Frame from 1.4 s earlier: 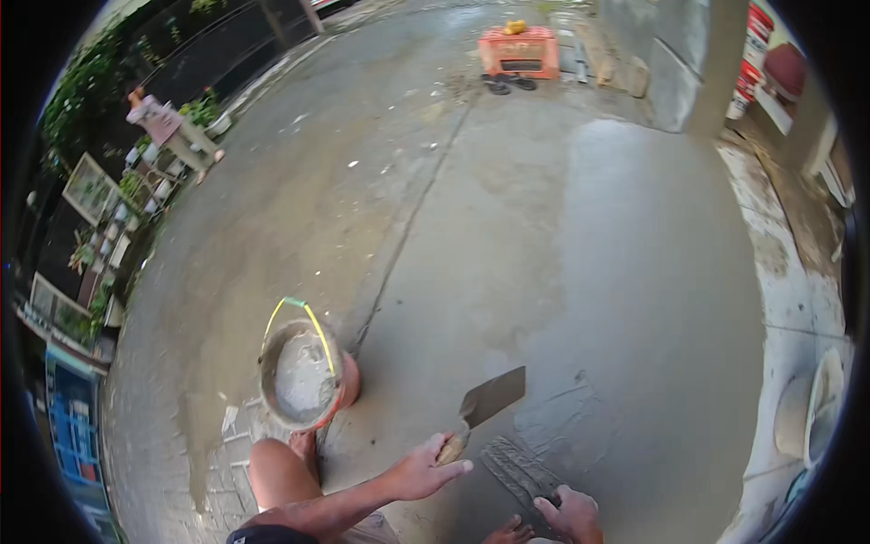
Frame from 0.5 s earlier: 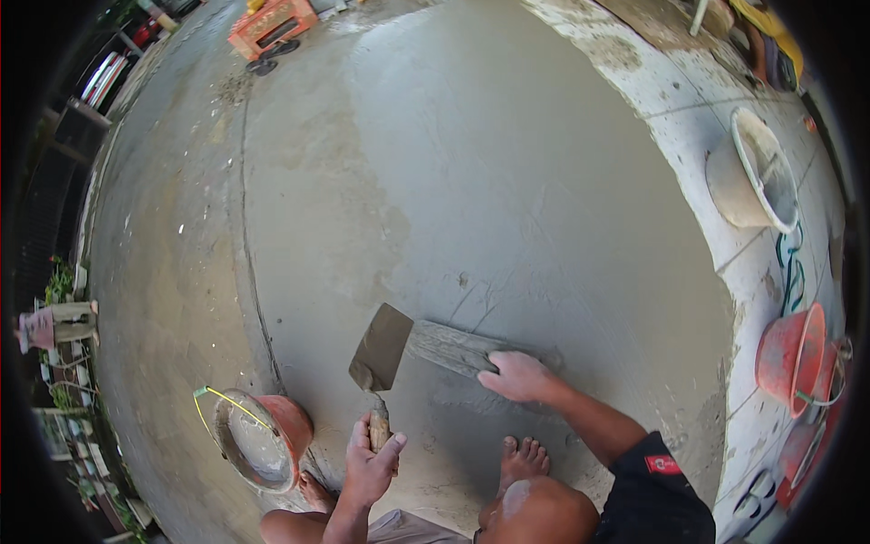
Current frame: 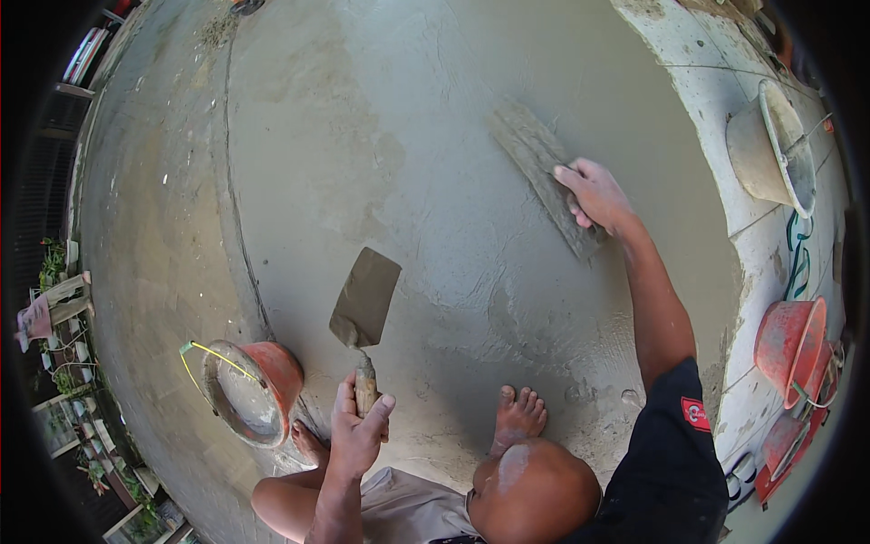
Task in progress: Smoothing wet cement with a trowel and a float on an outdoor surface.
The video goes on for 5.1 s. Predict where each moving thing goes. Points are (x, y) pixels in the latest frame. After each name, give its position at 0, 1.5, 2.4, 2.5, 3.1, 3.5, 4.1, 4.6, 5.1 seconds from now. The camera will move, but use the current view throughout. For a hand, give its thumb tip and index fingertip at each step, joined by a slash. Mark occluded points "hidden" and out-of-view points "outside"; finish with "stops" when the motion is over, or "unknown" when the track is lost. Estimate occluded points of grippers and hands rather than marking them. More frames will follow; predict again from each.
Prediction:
metal trowel with wooden handle: (363, 313) (495, 365) (235, 435) (221, 414) (264, 395) (267, 388) (263, 384) (268, 411) (410, 413)
long rectangular cement float: (548, 180) (639, 386) (504, 447) (470, 458) (325, 491) (374, 511) (366, 500) (384, 467) (524, 482)
left hand: (391, 398)/(369, 374) (460, 449)/(466, 436) (251, 494)/(236, 473) (233, 468)/(217, 447) (278, 413)/(277, 418) (272, 417)/(279, 414) (288, 414)/(292, 423) (304, 454)/(304, 457) (435, 470)/(424, 470)
right hand: (562, 171)/(569, 188) (639, 421)/(652, 418) (490, 474)/(513, 475) (455, 488)/(477, 490) (315, 509)/(329, 516) (362, 526)/(377, 532) (358, 518)/(370, 523) (377, 491)/(391, 496) (505, 510)/(509, 511)

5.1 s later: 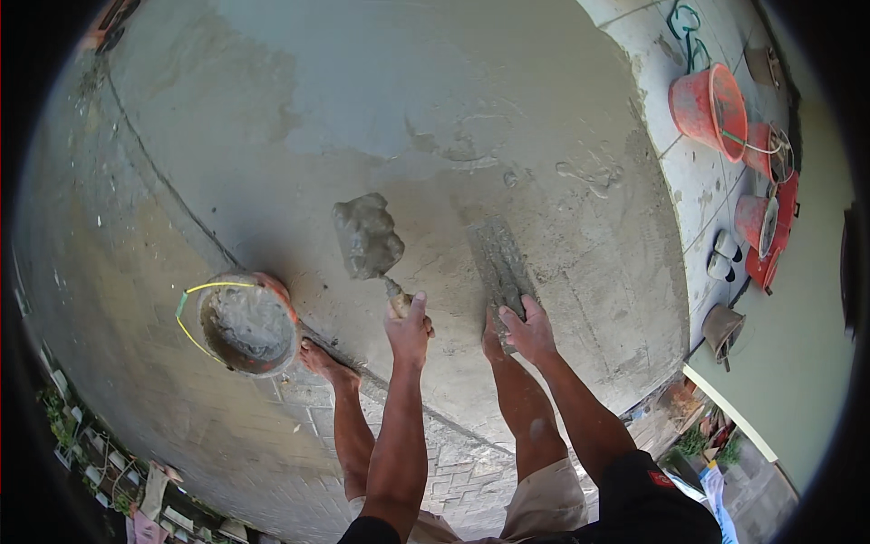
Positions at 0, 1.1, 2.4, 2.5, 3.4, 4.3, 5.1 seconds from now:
metal trowel with wooden handle: (374, 250) hidden (339, 206) (336, 207) (333, 255) (367, 238) (370, 245)
long rectangular cement float: (504, 276) (487, 189) (525, 141) (543, 134) (460, 67) (465, 196) (578, 127)
right hand: (501, 309)/(508, 313) (495, 228)/(509, 217) (517, 138)/(529, 130) (536, 131)/(550, 127) (455, 55)/(468, 42) (478, 229)/(475, 205) (574, 123)/(569, 122)

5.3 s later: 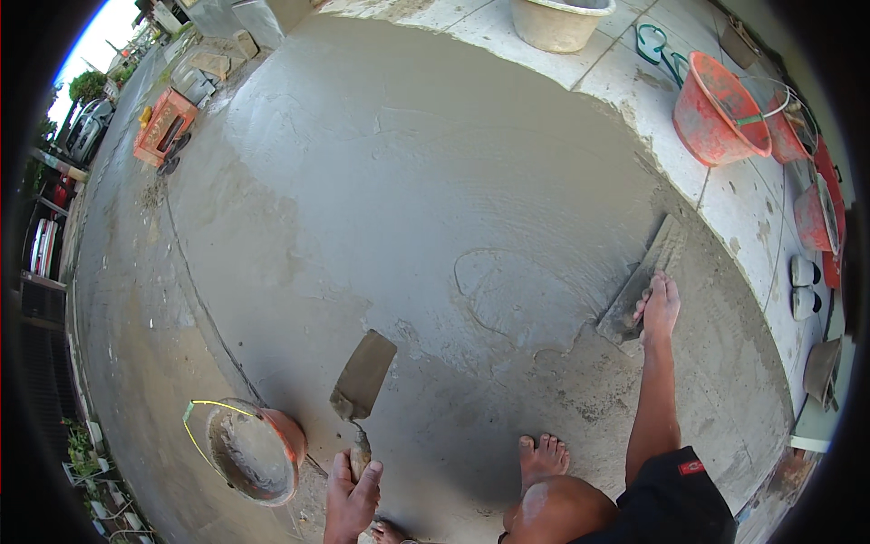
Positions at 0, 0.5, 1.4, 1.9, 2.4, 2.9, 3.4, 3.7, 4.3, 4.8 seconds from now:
metal trowel with wooden handle: (360, 386) (364, 395) (411, 363) (366, 365) (414, 351) (454, 336) (425, 332) (445, 331) (564, 339) (630, 299)
long rectangular cement float: (646, 279) (398, 176) (685, 304) (473, 312) (675, 272) (586, 342) (622, 241) (678, 242) (686, 347) (675, 358)
left hand: (373, 460)/(365, 468) (384, 464)/(375, 466) (409, 442)/(399, 441) (380, 435)/(375, 444) (415, 421)/(410, 431) (450, 411)/(450, 410) (428, 406)/(426, 406) (444, 406)/(443, 408) (540, 404)/(540, 402) (606, 360)/(613, 358)
right hand: (647, 269)/(642, 263) (377, 172)/(379, 172) (681, 299)/(675, 299) (451, 340)/(450, 339) (673, 279)/(666, 280) (585, 379)/(575, 377) (624, 265)/(616, 267) (679, 247)/(671, 248) (688, 379)/(682, 378) (675, 393)/(669, 394)

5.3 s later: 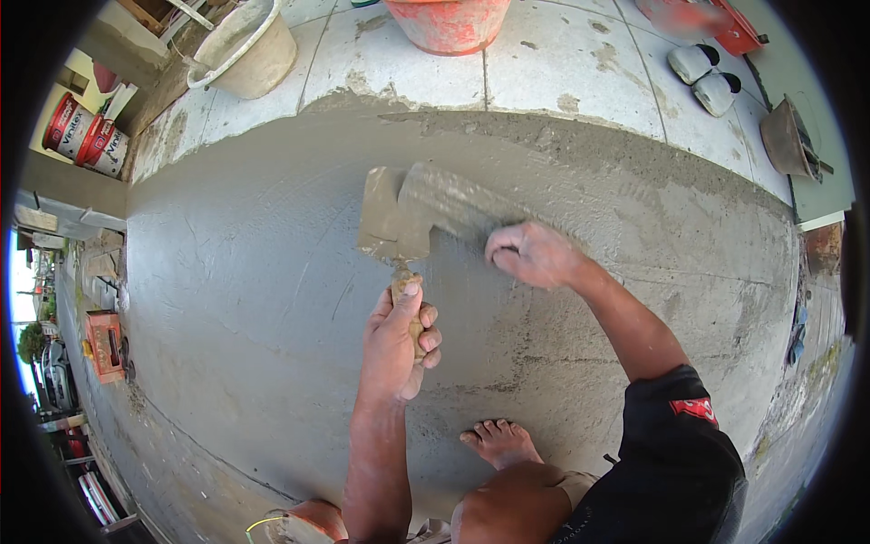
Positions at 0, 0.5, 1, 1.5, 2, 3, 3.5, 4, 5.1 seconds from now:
metal trowel with wooden handle: (396, 228) (329, 317) (318, 361) (320, 376) (304, 391) (301, 455) (297, 465) (289, 485) (310, 476)
long rectangular cement float: (476, 214) (474, 217) (496, 166) (605, 217) (544, 244) (538, 219) (307, 253) (309, 230) (256, 306)
left hand: (412, 285)/(419, 288) (342, 380)/(353, 369) (337, 418)/(345, 406) (341, 431)/(348, 420) (335, 445)/(341, 433) (331, 499)/(335, 492) (335, 507)/(335, 501) (326, 521)/(327, 515) (343, 520)/(341, 511)
right hand: (499, 255)/(492, 253) (495, 245)/(490, 229) (506, 166)/(508, 153) (603, 221)/(604, 213) (543, 236)/(546, 228) (542, 211)/(543, 197) (296, 262)/(300, 237) (291, 227)/(295, 222) (246, 322)/(248, 325)

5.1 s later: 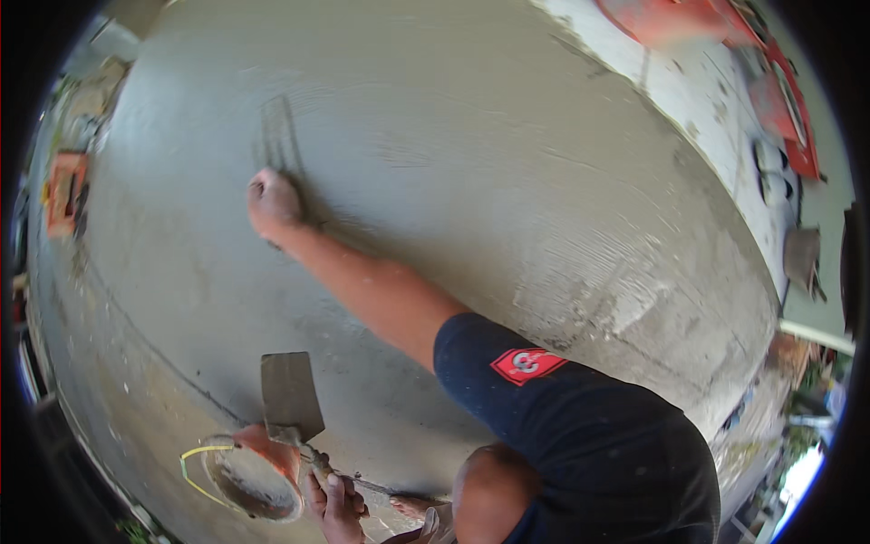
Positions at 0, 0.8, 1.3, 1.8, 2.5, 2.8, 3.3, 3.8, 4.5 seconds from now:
metal trowel with wooden handle: (292, 411) (255, 388) (259, 437) (284, 376) (286, 406) (268, 398) (381, 363) (357, 448) (399, 512)
long rectangular cement float: (281, 166) (551, 267) (270, 210) (610, 294) (262, 163) (401, 164) (644, 309) (447, 296) (480, 245)
left hand: (335, 477)/(325, 461) (310, 461)/(301, 445) (314, 503)/(294, 480) (329, 455)/(323, 442) (346, 474)/(324, 456) (333, 465)/(323, 452) (396, 427)/(398, 424) (403, 501)/(412, 497) outside/(445, 542)
right hand: (260, 182)/(259, 187) (552, 296)/(543, 287) (236, 230)/(236, 233) (601, 321)/(595, 321) (232, 172)/(234, 176) (400, 174)/(394, 181) (649, 325)/(641, 312) (444, 308)/(454, 271) (494, 248)/(505, 222)

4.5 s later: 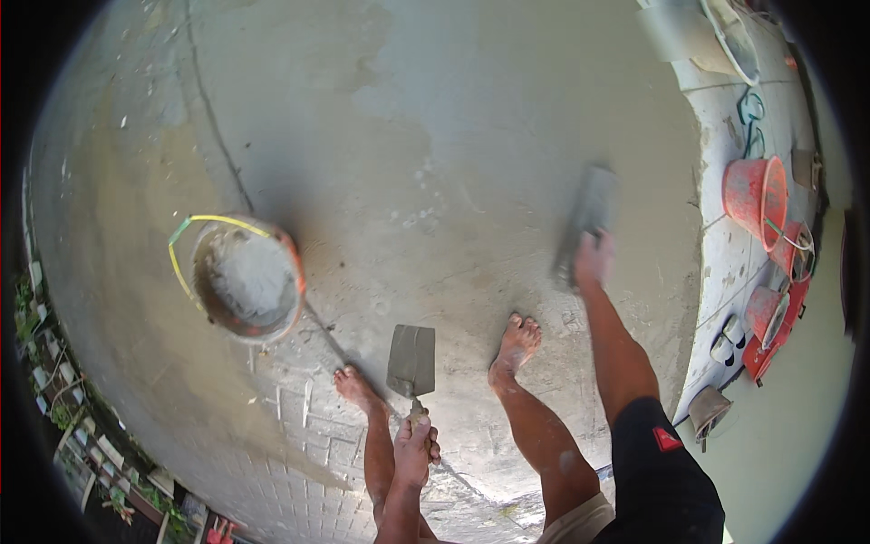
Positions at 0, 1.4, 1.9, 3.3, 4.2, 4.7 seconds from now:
metal trowel with wooden handle: (411, 370) (262, 281) (262, 272) (469, 344) (626, 287) (591, 246)
long rectangular cement float: (587, 228) (477, 402) (437, 409) (580, 387) (663, 314) (682, 283)
left hand: (430, 415)/(432, 416) (254, 293)/(251, 305) (269, 292)/(275, 300) (470, 410)/(455, 408) (612, 345)/(604, 343) (573, 309)/(564, 305)
right hand: (596, 237)/(608, 230) (474, 419)/(482, 406) (440, 423)/(448, 410) (571, 424)/(587, 404) (656, 336)/(663, 329) (681, 300)/(683, 292)

